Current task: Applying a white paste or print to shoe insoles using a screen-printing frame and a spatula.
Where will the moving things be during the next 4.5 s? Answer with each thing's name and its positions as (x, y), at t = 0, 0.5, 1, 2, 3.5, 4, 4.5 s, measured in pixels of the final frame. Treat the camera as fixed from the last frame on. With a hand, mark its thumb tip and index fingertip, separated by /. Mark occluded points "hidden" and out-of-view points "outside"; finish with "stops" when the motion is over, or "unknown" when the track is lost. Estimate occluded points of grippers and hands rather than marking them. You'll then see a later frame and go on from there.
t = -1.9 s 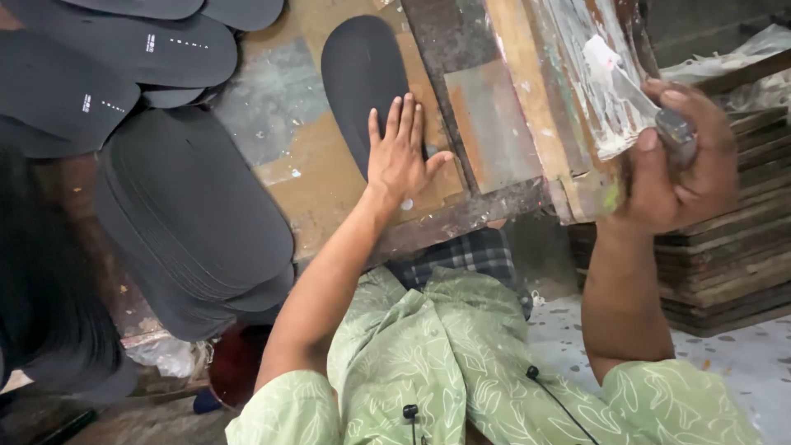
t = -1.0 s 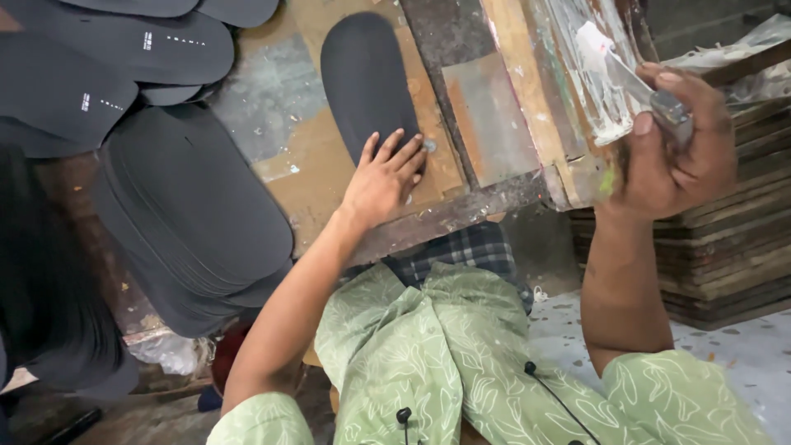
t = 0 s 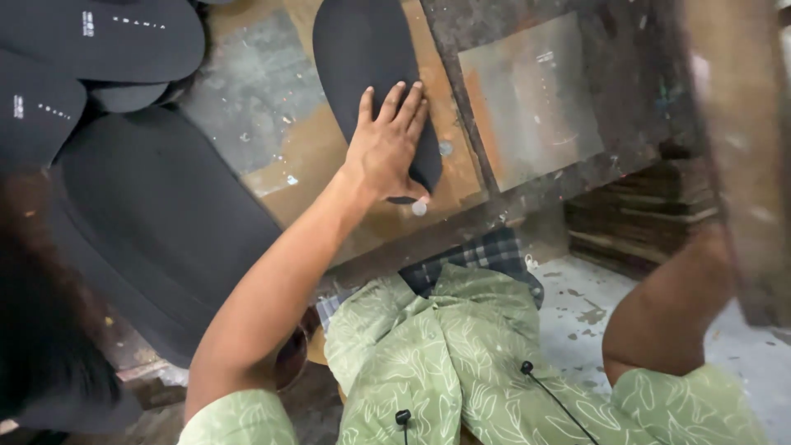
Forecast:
wooden screen-printing frame: (742, 124) hidden hidden (516, 99) (577, 96) (598, 73) (619, 50)
paste-covered spatula: hidden hidden hidden (462, 170) (652, 139) (666, 100) (678, 62)
black insole: (374, 87) (373, 73) (366, 87) hidden (369, 85) (265, 57) (63, 50)
left hand: (422, 201)/(421, 98) (425, 190)/(427, 104) (422, 189)/(429, 140) (379, 215)/(363, 174) (329, 104)/(322, 109) (191, 33)/(190, 50) (307, 219)/(251, 198)

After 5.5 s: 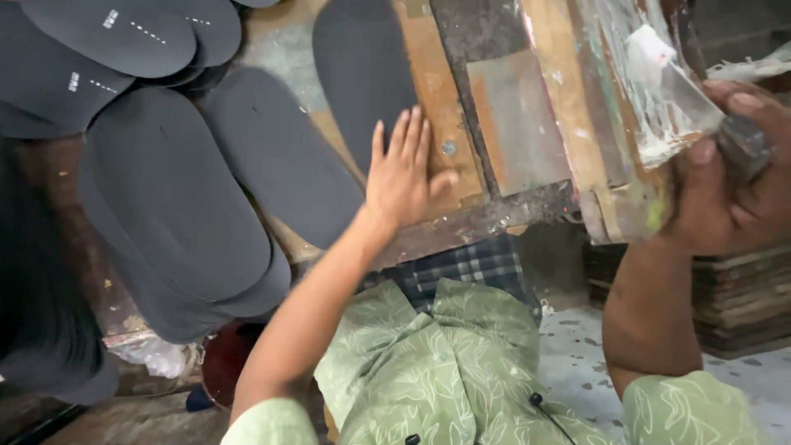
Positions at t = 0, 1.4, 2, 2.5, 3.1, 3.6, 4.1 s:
wooden screen-printing frame: (612, 93) (600, 103) (602, 108) (603, 116) (598, 112) (498, 94) (488, 94)
paste-covered spatula: (698, 109) (674, 124) (675, 118) (674, 124) (674, 118) (445, 190) (390, 115)
black insole: (367, 84) (384, 101) (383, 89) (388, 94) (386, 94) hidden hidden
left hand: (456, 176)/(422, 120) (477, 174)/(442, 113) (435, 187)/(440, 154) (431, 188)/(438, 154) (432, 193)/(438, 155) (373, 192)/(357, 168) (377, 215)/(345, 180)
right hand: (712, 140)/(739, 108) (686, 147)/(721, 115) (689, 146)/(727, 110) (683, 154)/(716, 118) (685, 141)/(712, 105) (467, 206)/(439, 187) (408, 132)/(389, 125)

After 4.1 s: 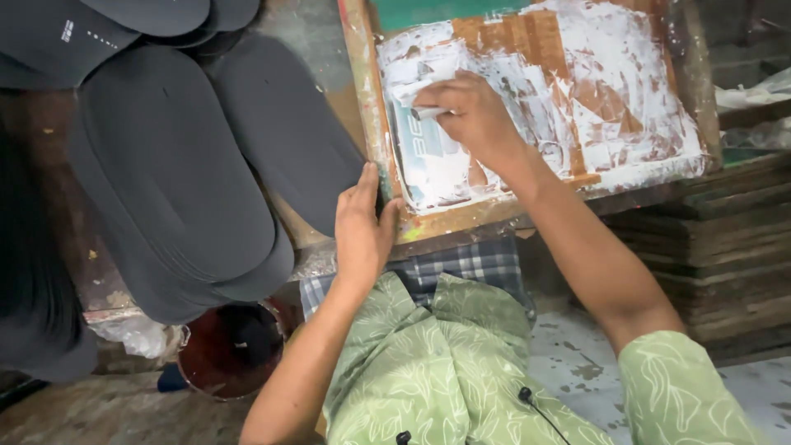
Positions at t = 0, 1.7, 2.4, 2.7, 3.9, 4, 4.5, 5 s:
wooden screen-printing frame: (529, 93) (679, 77) (660, 112) (659, 106) (655, 118) (656, 120) (551, 95) (526, 86)
paste-covered spatula: (423, 101) (739, 95) (741, 129) (732, 126) (731, 135) (731, 134) (493, 182) (418, 99)
black insole: (290, 130) (312, 119) (407, 84) (410, 76) (405, 78) (404, 78) (59, 22) (59, 22)
left hand: (396, 204)/(368, 163) (421, 195)/(382, 147) (473, 216)/(462, 160) (469, 140)/(460, 96) (450, 178)/(459, 142) (452, 182)/(460, 145) (414, 172)/(401, 131) (396, 196)/(363, 159)
right hand: (439, 121)/(421, 112) (742, 126)/(765, 90) (747, 156)/(783, 130) (741, 156)/(774, 125) (737, 163)/(769, 133) (735, 162)/(769, 132) (521, 194)/(498, 180) (433, 123)/(416, 107)

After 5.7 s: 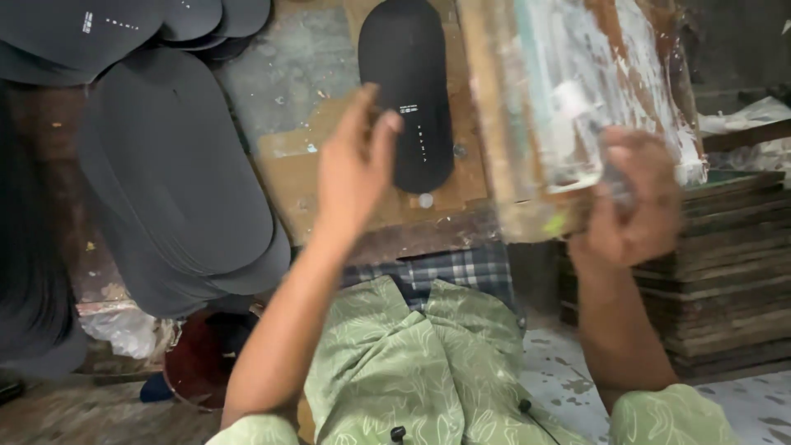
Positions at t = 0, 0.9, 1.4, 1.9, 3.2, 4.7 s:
wooden screen-printing frame: (581, 99) (668, 88) (646, 105) (655, 100) (528, 93) hidden
paste-covered spatula: (596, 146) (672, 132) (718, 124) (723, 117) (440, 190) hidden
black insole: (180, 161) (205, 152) (409, 63) (417, 91) hidden (113, 58)
black insole: hidden hidden (196, 162) (196, 162) (196, 162) (268, 180)
left hand: (391, 121)/(373, 94) (345, 221)/(293, 181) (483, 155)/(453, 100) (492, 225)/(475, 162) (403, 196)/(382, 164) (380, 254)/(331, 207)
right hand: (606, 181)/(611, 149) (731, 158)/(737, 130) (725, 156)/(759, 125) (734, 148)/(765, 118) (458, 214)/(437, 192) unknown

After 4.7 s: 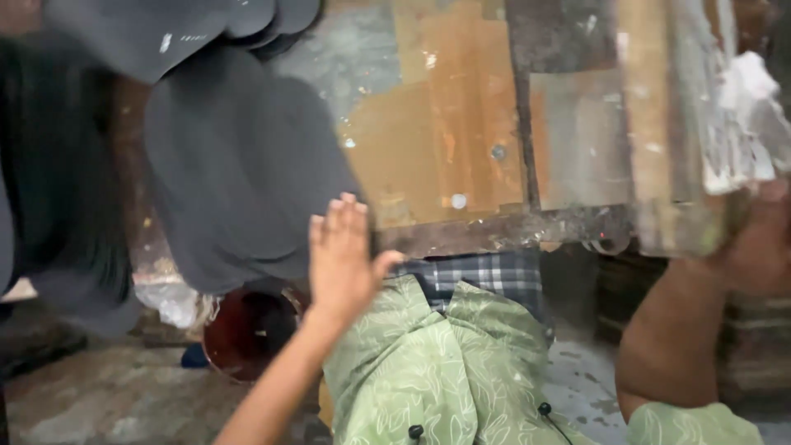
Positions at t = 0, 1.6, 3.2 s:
black insole: (294, 167) (466, 83) (416, 129)
left hand: (397, 249)/(354, 198) (513, 164)/(510, 107) (407, 153)/(375, 124)

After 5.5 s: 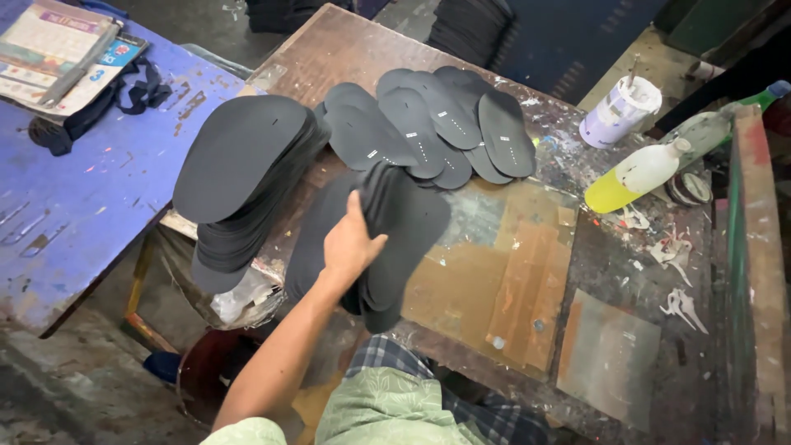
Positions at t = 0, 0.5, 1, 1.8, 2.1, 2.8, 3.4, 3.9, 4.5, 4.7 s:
wooden screen-printing frame: hidden hidden (764, 277) (609, 326) (614, 333) stops
paste-covered spatula: hidden hidden hidden (547, 376) (527, 382) hidden hidden (540, 387) stops
bunch of black insoles: (398, 241) (417, 243) (418, 251) (400, 252) stops
left hand: (381, 241)/(342, 196) (402, 241)/(401, 196) (416, 231)/(403, 218) (492, 332)/(475, 312) (491, 381)/(477, 334) (561, 441)/(584, 430) outside/(595, 439) (506, 268)/(493, 240) (525, 270)/(504, 243) (526, 268)/(506, 240)

